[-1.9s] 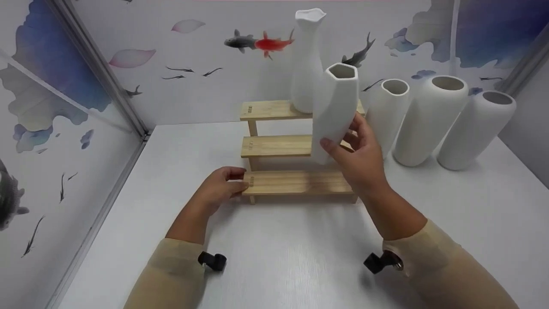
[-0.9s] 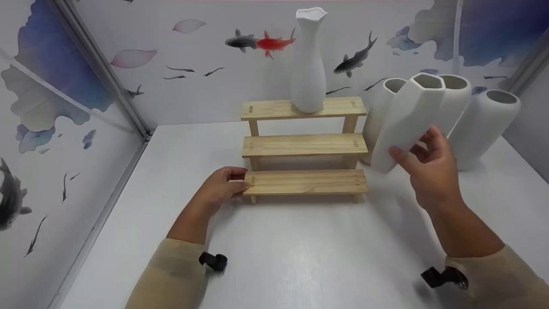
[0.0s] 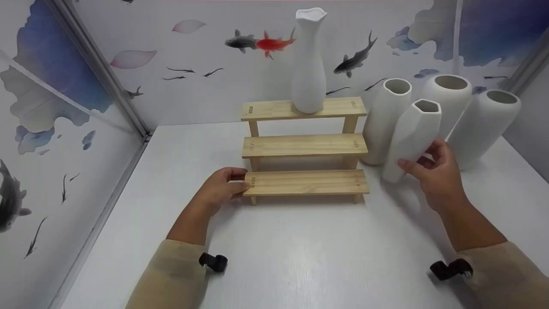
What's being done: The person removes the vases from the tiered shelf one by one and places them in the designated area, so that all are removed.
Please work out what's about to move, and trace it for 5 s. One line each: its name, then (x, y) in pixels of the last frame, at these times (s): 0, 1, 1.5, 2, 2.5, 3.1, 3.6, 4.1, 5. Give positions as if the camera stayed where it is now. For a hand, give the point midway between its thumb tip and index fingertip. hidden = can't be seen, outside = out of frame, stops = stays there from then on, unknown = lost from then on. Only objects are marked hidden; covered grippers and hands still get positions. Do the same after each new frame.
right hand: (409, 149) (414, 155) (422, 149) (437, 138) (442, 136) (406, 137) (359, 107) (332, 81) (313, 78)

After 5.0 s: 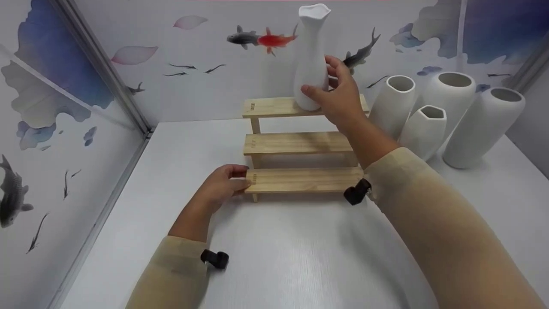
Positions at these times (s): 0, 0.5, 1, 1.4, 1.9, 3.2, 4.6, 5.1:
white slim-necked vase with wavy flared rim: (311, 60) (320, 66) (339, 89) (353, 102) (380, 104) (514, 109) (467, 153) (464, 153)
right hand: (316, 75) (321, 80) (337, 104) (351, 117) (378, 121) (502, 119) (466, 159) (463, 159)

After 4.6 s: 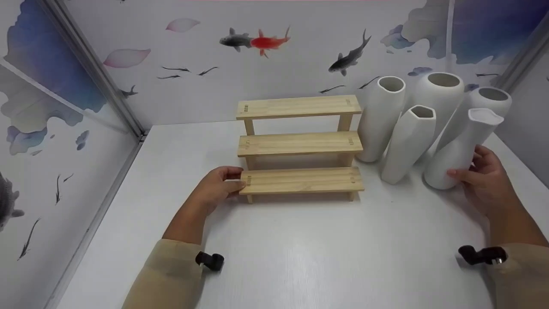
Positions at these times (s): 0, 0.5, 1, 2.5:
right hand: (457, 157) (454, 157) (468, 150) (432, 146)

